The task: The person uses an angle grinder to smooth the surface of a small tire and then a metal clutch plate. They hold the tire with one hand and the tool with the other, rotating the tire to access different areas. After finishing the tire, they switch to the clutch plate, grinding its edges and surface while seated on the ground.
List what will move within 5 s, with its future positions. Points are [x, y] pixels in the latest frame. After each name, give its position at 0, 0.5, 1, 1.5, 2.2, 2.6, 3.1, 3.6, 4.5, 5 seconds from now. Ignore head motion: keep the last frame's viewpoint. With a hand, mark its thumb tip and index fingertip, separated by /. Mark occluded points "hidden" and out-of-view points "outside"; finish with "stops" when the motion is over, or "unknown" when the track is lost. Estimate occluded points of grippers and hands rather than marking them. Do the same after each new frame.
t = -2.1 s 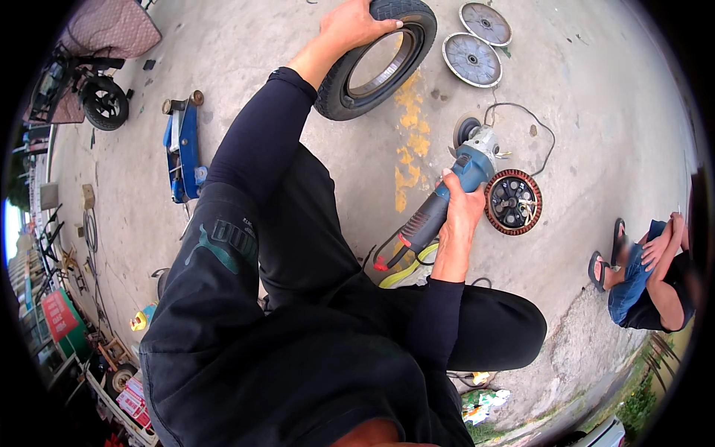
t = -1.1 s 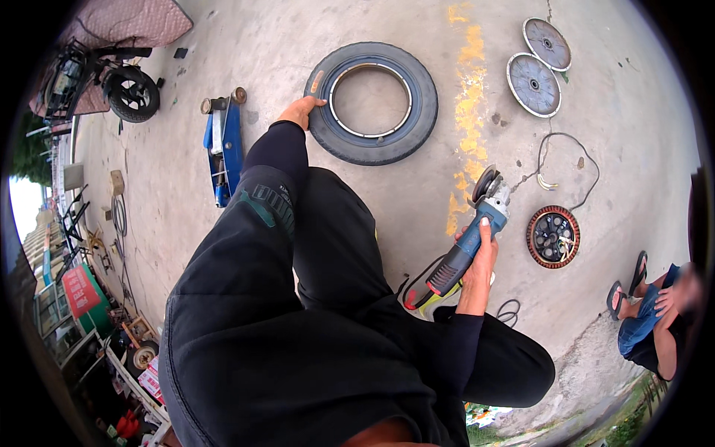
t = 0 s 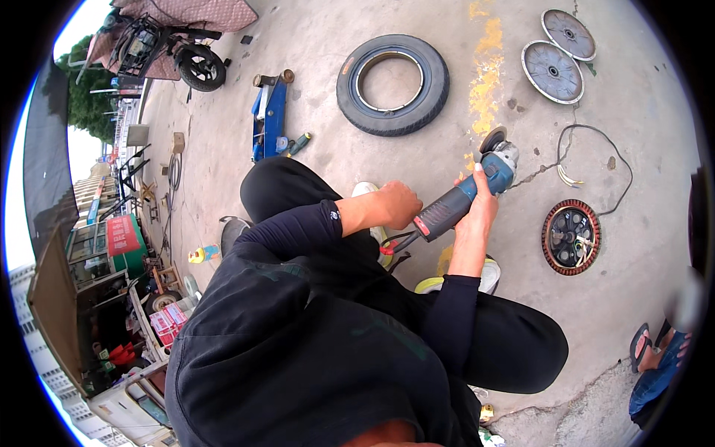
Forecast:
blue and black angle grinder: [469, 192] [504, 211] [510, 205] [490, 203] [491, 195] [494, 204] [496, 202] [510, 205] [478, 196] [474, 205]
left hand: [404, 217]/[403, 211] [498, 189]/[492, 220] [515, 175]/[509, 225] [499, 171]/[495, 213] [480, 154]/[499, 194] [489, 168]/[500, 203] [493, 167]/[504, 197] [458, 112]/[443, 105] [493, 169]/[496, 189] [494, 182]/[493, 196]
right hand: [478, 164]/[475, 172] [514, 185]/[513, 190] [507, 179]/[515, 182] [491, 178]/[493, 185] [489, 171]/[487, 175] [492, 170]/[490, 176] [496, 164]/[495, 171] [518, 169]/[516, 182] [481, 176]/[478, 184] [475, 184]/[474, 191]

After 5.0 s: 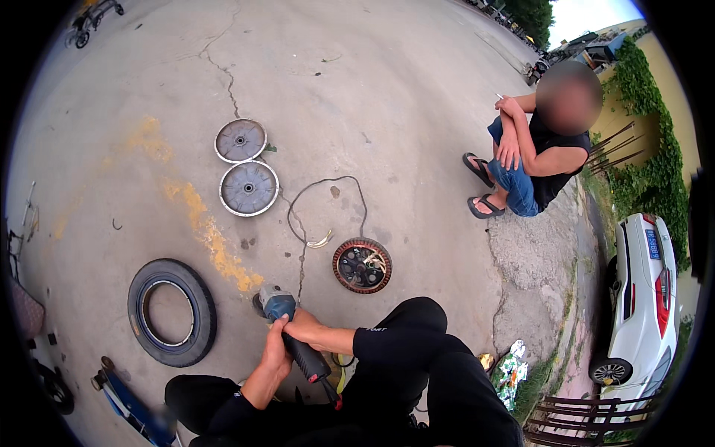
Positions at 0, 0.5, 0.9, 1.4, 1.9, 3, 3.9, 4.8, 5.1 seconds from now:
blue and black angle grinder: [293, 333] [289, 335] [290, 334] [292, 334] [289, 332] [289, 329] [292, 325] [288, 338] [283, 314]
left hand: [283, 313]/[294, 315] [280, 315]/[292, 315] [280, 315]/[292, 316] [281, 315]/[291, 315] [279, 313]/[291, 314] [280, 313]/[289, 312] [289, 310]/[300, 311] [254, 304]/[276, 304] [244, 303]/[271, 296]
right hand: [277, 322]/[282, 323] [274, 321]/[281, 324] [275, 322]/[283, 325] [278, 322]/[282, 324] [274, 319]/[278, 320] [272, 318]/[277, 320] [273, 319]/[280, 320] [267, 327]/[271, 323] [276, 310]/[288, 299]

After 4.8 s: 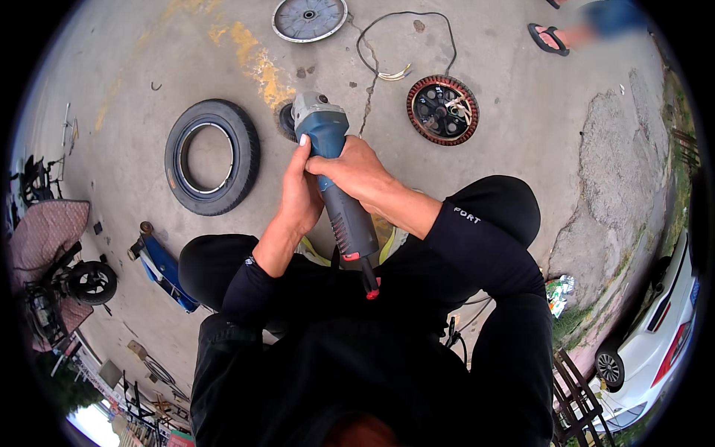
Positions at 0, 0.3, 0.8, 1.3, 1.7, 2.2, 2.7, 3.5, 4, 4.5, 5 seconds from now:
blue and black angle grinder: [336, 179] [335, 147] [371, 106] [406, 64] [459, 64] [474, 64] [452, 59] [459, 61] [459, 58] [451, 66] [462, 51]
round metal motor stator (clutch plate) with axle and cable: [442, 110] [442, 110] [444, 106] [427, 113] [317, 107] [224, 116] [207, 135] [229, 133] [208, 149] [194, 174] [199, 170]
left hand: [298, 131]/[330, 135] [286, 131]/[324, 125] [426, 126]/[411, 108] [418, 129]/[403, 127] [334, 131]/[326, 135] [253, 125]/[245, 141] [237, 138]/[233, 170] [252, 138]/[244, 172] [231, 157]/[232, 191] [207, 161]/[228, 209] [228, 190]/[239, 209]
right hand: [311, 162]/[319, 158] [323, 137]/[344, 127] [364, 84]/[369, 83] [409, 27]/[401, 41] [470, 6]/[435, 13] [485, 13]/[453, 20] [465, 7]/[427, 11] [481, 19]/[438, 17] [487, 15]/[441, 7] [489, 19]/[428, 6] [501, 26]/[444, 3]

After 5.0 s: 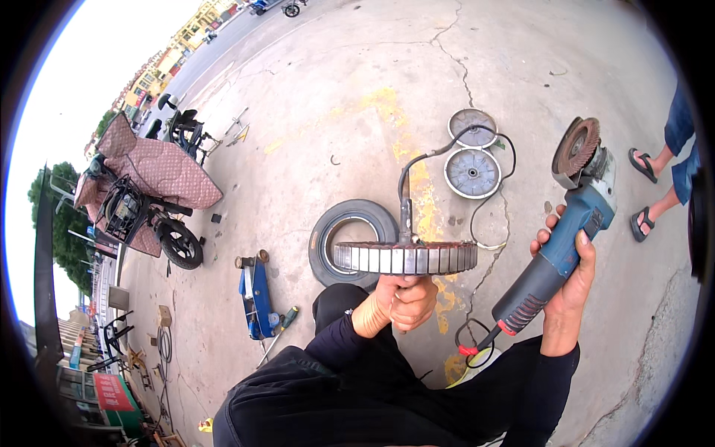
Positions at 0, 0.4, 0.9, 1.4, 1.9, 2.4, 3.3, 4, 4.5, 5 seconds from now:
blue and black angle grinder: [561, 246] [559, 242] [528, 231] [543, 239] [524, 235] [519, 236] [523, 238] [493, 228] [526, 227] [535, 230]
round metal motor stator (clutch plate) with axle and cable: [406, 257] [403, 253] [408, 256] [406, 253] [410, 248] [405, 244] [407, 246] [419, 242] [412, 244] [413, 247]
left hand: [410, 278]/[396, 293] [426, 262]/[411, 280] [419, 276]/[414, 280] [418, 268]/[415, 272] [421, 266]/[416, 271] [420, 262]/[413, 266] [419, 269]/[412, 270] [441, 254]/[433, 269] [440, 260]/[424, 267] [437, 261]/[426, 268]
right hand: [584, 232]/[561, 208] [587, 233]/[558, 207] [548, 210]/[523, 208] [573, 219]/[543, 214] [551, 210]/[520, 211] [546, 206]/[518, 215] [548, 215]/[522, 221] [511, 204]/[491, 215] [553, 206]/[529, 200] [564, 202]/[534, 207]

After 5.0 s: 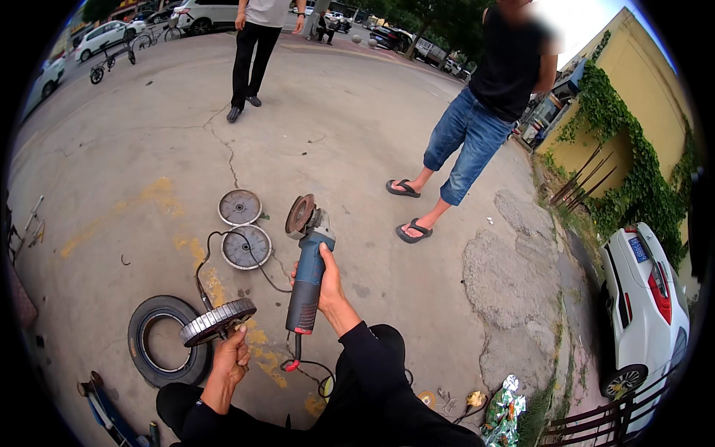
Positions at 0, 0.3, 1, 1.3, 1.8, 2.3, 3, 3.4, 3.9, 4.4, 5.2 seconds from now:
blue and black angle grinder: [308, 272] [310, 272] [312, 273] [326, 274] [322, 283] [291, 315] [283, 324] [282, 327] [282, 325] [285, 325] [280, 327]
round metal motor stator (clutch plate) with axle and cable: [218, 322] [220, 320] [197, 319] [207, 317] [207, 312] [203, 312] [203, 314] stops
left hand: [242, 326]/[237, 335] [245, 325]/[238, 334] [223, 318]/[220, 329] [229, 320]/[223, 330] [227, 315]/[224, 325] [216, 317]/[214, 333] [217, 318]/[214, 333] [218, 319]/[215, 333] [218, 320]/[216, 334] stops
right hand: [324, 243]/[302, 256] [321, 243]/[303, 255] [318, 253]/[316, 260] [333, 248]/[323, 254] [312, 273]/[314, 271] [277, 316]/[283, 306] [270, 327]/[273, 317] [270, 331]/[272, 322] [270, 331]/[274, 319] stops

